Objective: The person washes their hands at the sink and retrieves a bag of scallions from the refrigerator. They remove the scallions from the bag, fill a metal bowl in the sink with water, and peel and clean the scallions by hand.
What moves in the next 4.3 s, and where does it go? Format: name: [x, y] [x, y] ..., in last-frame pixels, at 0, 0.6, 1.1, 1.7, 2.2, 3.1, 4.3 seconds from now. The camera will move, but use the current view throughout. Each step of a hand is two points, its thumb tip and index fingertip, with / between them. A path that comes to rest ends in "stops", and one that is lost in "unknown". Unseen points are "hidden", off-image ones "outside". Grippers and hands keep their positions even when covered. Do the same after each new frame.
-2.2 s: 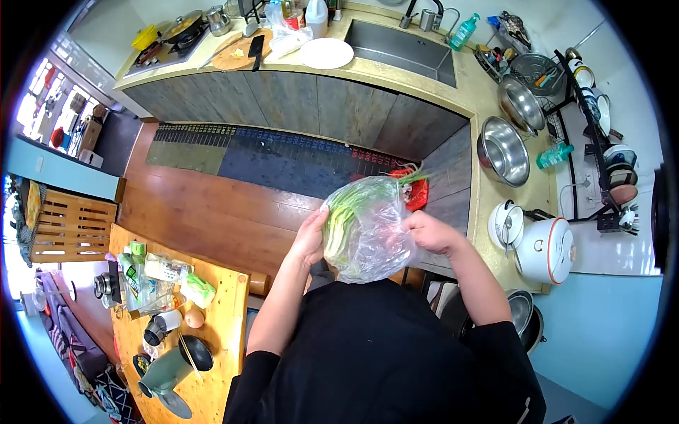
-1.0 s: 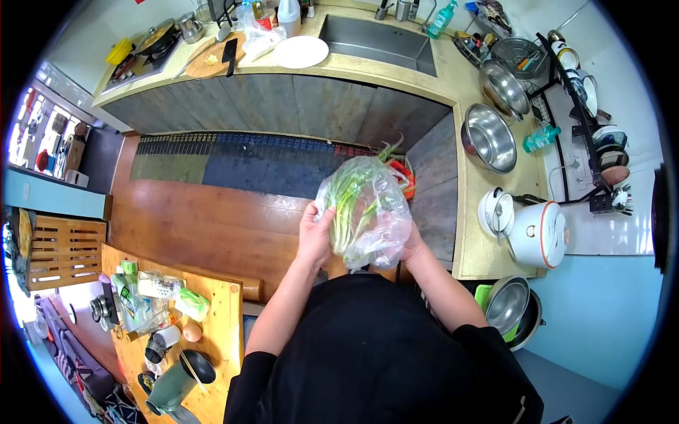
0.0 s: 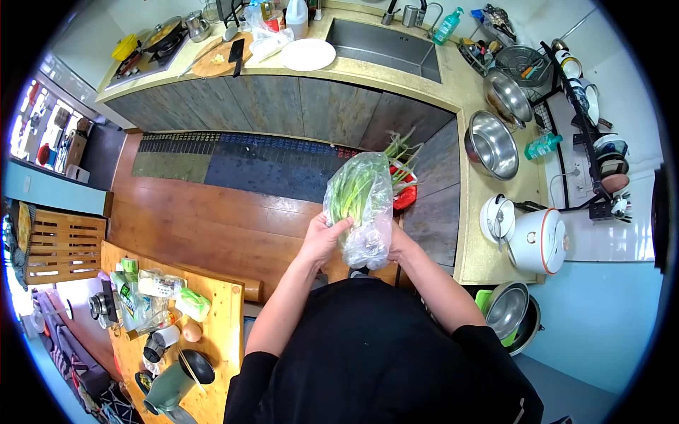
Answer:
clear plastic bag: [360, 210] [355, 207] [348, 209] [263, 207] [452, 287] [480, 271] [480, 271]
bunch of scallions: [373, 185] [387, 177] [391, 189] [447, 218] [457, 218] [457, 222] [263, 192]
left hand: [351, 220]/[352, 209] [341, 216]/[342, 204] [320, 205]/[323, 198] [251, 215]/[255, 212] [432, 276]/[431, 277] [446, 246]/[448, 247] [283, 205]/[287, 202]
right hand: [359, 222]/[350, 213] [362, 216]/[352, 211] [380, 205]/[369, 199] [440, 235]/[438, 237] [449, 252]/[445, 257] [460, 239]/[457, 241] [302, 208]/[299, 208]

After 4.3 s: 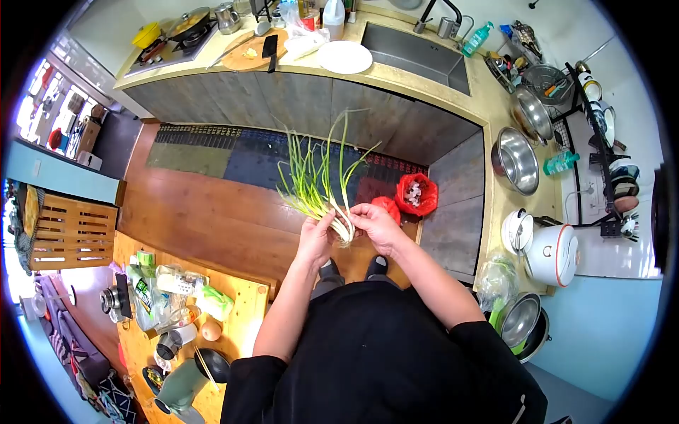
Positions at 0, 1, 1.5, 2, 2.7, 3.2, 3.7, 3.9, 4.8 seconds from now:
bunch of scallions: [312, 195] [325, 191] [325, 191] [286, 211] [316, 202] [326, 202] [289, 207] [278, 210] [292, 205]
single scallion: [344, 185] [357, 198] [354, 203] [352, 188] [352, 216] [356, 219] [337, 217] [339, 221] [344, 215]
left hand: [333, 210]/[337, 207] [351, 209]/[350, 207] [354, 206]/[354, 204] [319, 211]/[322, 216] [347, 212]/[352, 207] [352, 218]/[354, 219] [320, 212]/[325, 210] [308, 211]/[313, 209] [323, 208]/[326, 207]
right hand: [350, 214]/[347, 214] [369, 211]/[365, 209] [372, 227]/[372, 228] [384, 223]/[383, 223] [376, 242]/[375, 243] [357, 208]/[358, 204] [370, 214]/[372, 215] [386, 228]/[388, 230] [369, 232]/[366, 232]

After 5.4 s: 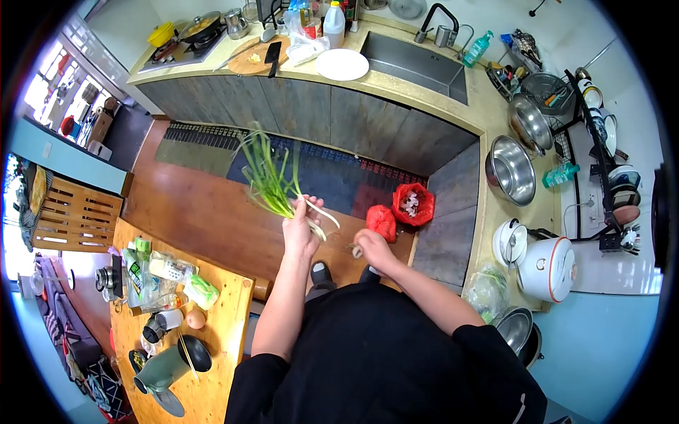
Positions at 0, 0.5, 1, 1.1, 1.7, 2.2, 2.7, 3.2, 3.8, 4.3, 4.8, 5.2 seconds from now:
bunch of scallions: [275, 191] [295, 200] [301, 201] [303, 200] [315, 205] [323, 199] [330, 161] [377, 122] [371, 58] [357, 35] [393, 29] [406, 29]
steel mixing bowl: [511, 171] [511, 171] [511, 171] [511, 171] [511, 171] [511, 171] [511, 171] [511, 171] [508, 164] [448, 74] [421, 66] [417, 75]
single scallion: [316, 208] [329, 212] [331, 216] [333, 217] [342, 228] [338, 230] [343, 197] [379, 160] [380, 102] [374, 70] [406, 69] [425, 69]
left hand: [301, 199]/[306, 198] [319, 224]/[315, 227] [325, 227]/[323, 229] [327, 229]/[326, 230] [333, 235]/[331, 237] [335, 230]/[333, 232] [339, 191]/[338, 194] [383, 146]/[382, 150] [381, 75]/[379, 79] [368, 44]/[368, 48] [403, 36]/[405, 41] [407, 33]/[416, 37]
right hand: [359, 235]/[355, 243] [395, 204]/[393, 199] [378, 221]/[377, 215] [379, 221]/[382, 220] [404, 212]/[402, 204] [409, 216]/[411, 216] [443, 199]/[443, 203] [451, 191]/[451, 189] [495, 185]/[493, 183] [462, 93]/[460, 95] [436, 77]/[434, 79] [432, 85]/[430, 87]

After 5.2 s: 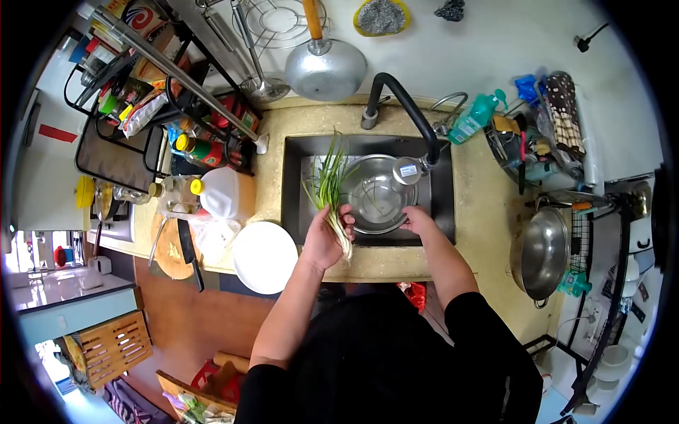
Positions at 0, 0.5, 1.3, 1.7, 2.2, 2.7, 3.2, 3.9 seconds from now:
bunch of scallions: [329, 194] [332, 198] [317, 196] [311, 190] [339, 202] [353, 204] [347, 204] [327, 197]
steel mixing bowl: [377, 194] [390, 202] stops
single scallion: hidden hidden [394, 216] [394, 228] [422, 230] [378, 235] [370, 233] [365, 226]
left hand: [331, 206]/[351, 209] [341, 212]/[353, 213] [332, 207]/[337, 210] [331, 201]/[328, 202] [356, 210]/[359, 214] [371, 222]/[370, 223] [367, 224]/[361, 224] [352, 209]/[345, 212]
right hand: [401, 207]/[399, 209] [358, 236]/[360, 234] [388, 235]/[386, 235] [421, 245]/[417, 240] [428, 251]/[426, 246] [390, 252]/[387, 247] [384, 248]/[379, 247] [393, 246]/[388, 247]

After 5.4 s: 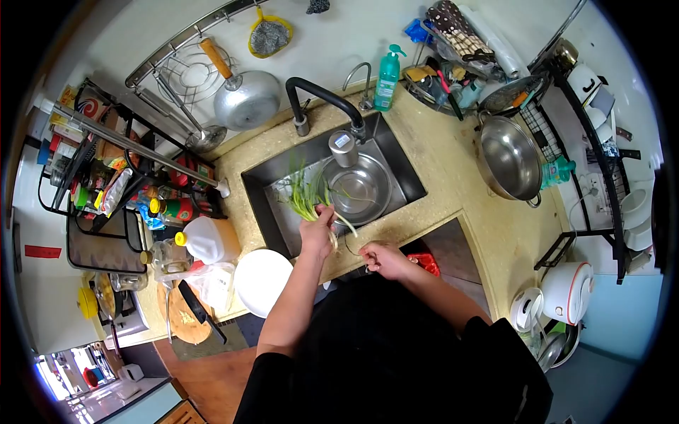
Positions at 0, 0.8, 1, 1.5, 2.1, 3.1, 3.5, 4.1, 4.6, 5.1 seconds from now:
bunch of scallions: [308, 199] [336, 210] [338, 208] [328, 205] [331, 207] [317, 197] [312, 195] [337, 204] [379, 260] [379, 288]
single scallion: [338, 216] [357, 239] [356, 239] [356, 234] [348, 233] [357, 189] stops
single scallion: hidden hidden hidden hidden hidden hidden hidden hidden [408, 279] [465, 320]
left hand: [332, 208]/[325, 209] [352, 242]/[345, 236] [353, 243]/[347, 236] [345, 236]/[337, 230] [346, 234]/[340, 233] [323, 200]/[326, 208] [322, 206]/[328, 211] [345, 219]/[357, 220] [387, 275]/[391, 278] [398, 300]/[403, 295]
right hand: [368, 247]/[364, 250] [370, 229]/[368, 225] [365, 235]/[365, 234] [381, 222]/[382, 225] [401, 221]/[400, 222] [443, 283]/[442, 282] [440, 287]/[443, 282] [365, 238]/[364, 236] [421, 297]/[420, 298] [470, 325]/[466, 324]

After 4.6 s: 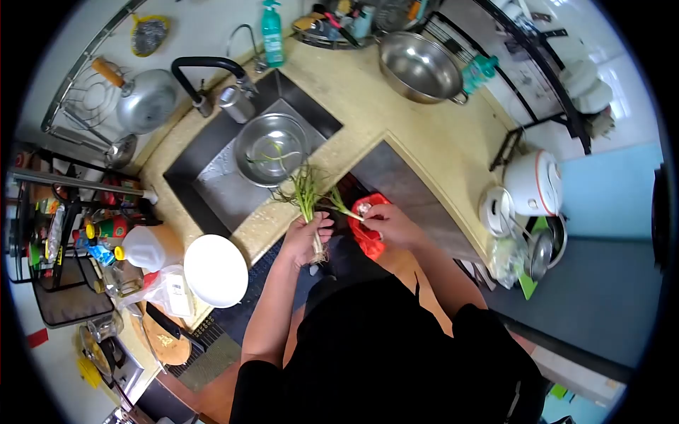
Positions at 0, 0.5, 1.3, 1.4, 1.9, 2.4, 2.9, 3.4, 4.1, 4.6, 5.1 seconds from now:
bunch of scallions: [306, 199] [313, 227] [412, 257] [409, 259] [407, 267] [387, 270] [360, 283] [382, 281] [361, 278] [388, 266] [400, 259]
single scallion: [344, 209] [427, 235] [438, 255] [438, 259] [433, 269] [418, 261] [405, 267] [415, 271] [396, 272] [409, 257] [422, 254]
left hand: [319, 212]/[327, 214] [340, 234]/[344, 228] [434, 256]/[437, 258] [434, 259]/[434, 259] [431, 268]/[430, 267] [412, 262]/[412, 261] [378, 267]/[382, 269] [405, 271]/[406, 273] [378, 268]/[379, 266] [409, 267]/[411, 261] [422, 268]/[423, 263]
right hand: [366, 223]/[366, 225] [435, 238]/[431, 239] [449, 265]/[444, 267] [448, 270]/[443, 269] [433, 260]/[431, 260] [431, 259]/[429, 259] [474, 252]/[471, 254] [439, 274]/[434, 276] [449, 268]/[445, 277] [451, 243]/[453, 257] [433, 251]/[429, 250]

